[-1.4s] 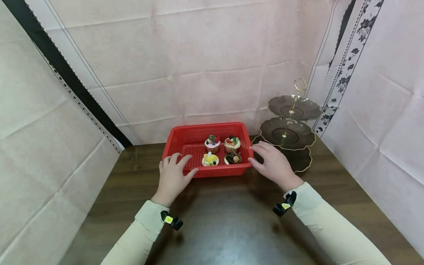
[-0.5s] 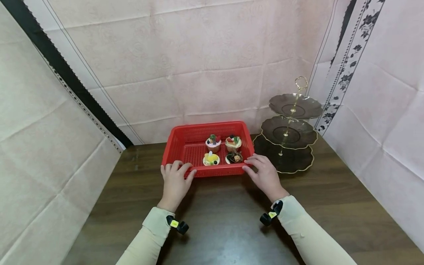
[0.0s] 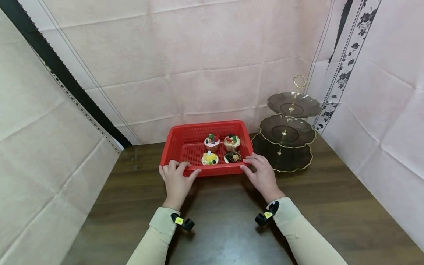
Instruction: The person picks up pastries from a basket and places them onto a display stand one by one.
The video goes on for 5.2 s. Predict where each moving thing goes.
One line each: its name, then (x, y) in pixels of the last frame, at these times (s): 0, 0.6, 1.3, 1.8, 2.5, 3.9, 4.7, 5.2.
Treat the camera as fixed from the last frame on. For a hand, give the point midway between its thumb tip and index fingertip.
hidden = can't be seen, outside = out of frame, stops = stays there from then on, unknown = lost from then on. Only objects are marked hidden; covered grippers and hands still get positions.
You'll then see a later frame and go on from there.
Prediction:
right hand: (240, 165) (236, 165) (234, 163) (228, 145) (219, 144) (208, 136) (204, 139) (203, 142)

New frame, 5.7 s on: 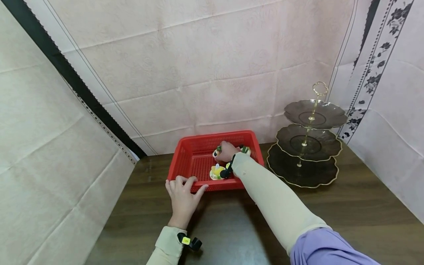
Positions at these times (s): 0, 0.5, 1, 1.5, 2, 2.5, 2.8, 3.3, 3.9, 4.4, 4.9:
pink frosted fruit cupcake: (218, 154) (218, 154) (217, 153) (219, 147) (225, 142) (238, 137) (249, 134) (272, 129) (308, 122) (334, 119) (333, 117)
left hand: (201, 183) (201, 183) (201, 183) (201, 184) (200, 184) (200, 184) (200, 185) (200, 189) (200, 190) stops
right hand: (217, 153) (217, 155) (216, 158) (219, 153) (223, 146) (236, 140) (247, 137) (269, 129) (303, 120) (328, 118) (328, 116)

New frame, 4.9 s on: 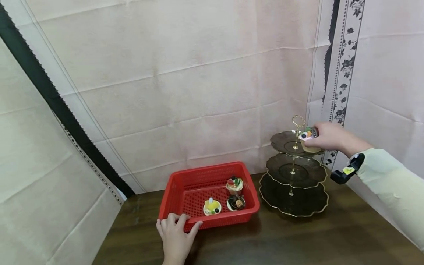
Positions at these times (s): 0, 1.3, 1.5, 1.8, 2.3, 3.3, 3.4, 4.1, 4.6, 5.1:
right hand: (306, 139) (303, 134) (303, 133) (305, 130) (311, 126) (270, 138) (263, 141) (232, 156) (229, 166) (226, 176)

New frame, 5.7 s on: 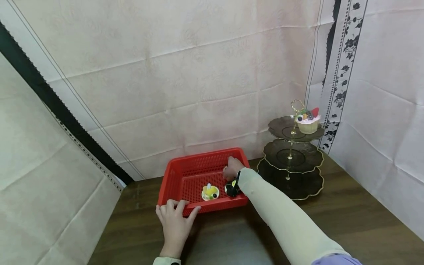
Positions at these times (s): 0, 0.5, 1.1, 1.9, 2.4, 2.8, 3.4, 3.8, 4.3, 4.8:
cream frosted strawberry cupcake: (227, 174) (226, 173) (224, 173) (222, 170) (225, 159) (232, 151) (246, 138) (264, 128) (280, 127) (283, 126)
right hand: (224, 171) (225, 174) (222, 177) (222, 174) (222, 160) (227, 150) (245, 139) (264, 130) (279, 128) (282, 125)

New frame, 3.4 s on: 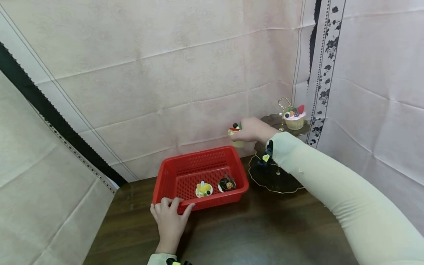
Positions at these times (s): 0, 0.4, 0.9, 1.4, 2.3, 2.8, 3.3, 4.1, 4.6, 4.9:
cream frosted strawberry cupcake: (236, 134) (253, 124) (267, 122) (271, 122) (274, 122) stops
right hand: (236, 136) (254, 127) (267, 125) (270, 122) (270, 116) (269, 115) (256, 112) (220, 144) (207, 166) (202, 182)

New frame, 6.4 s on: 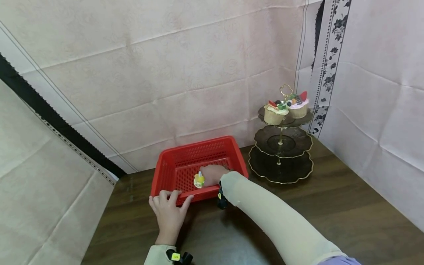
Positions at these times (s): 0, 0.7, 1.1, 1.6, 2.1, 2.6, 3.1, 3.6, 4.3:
yellow fruit cupcake: (199, 180) (201, 170) (208, 161) (224, 151) (252, 148) (280, 148) (295, 142) (299, 136) (293, 135)
right hand: (200, 181) (199, 174) (206, 164) (220, 154) (248, 150) (278, 148) (293, 142) (296, 139) (289, 136)

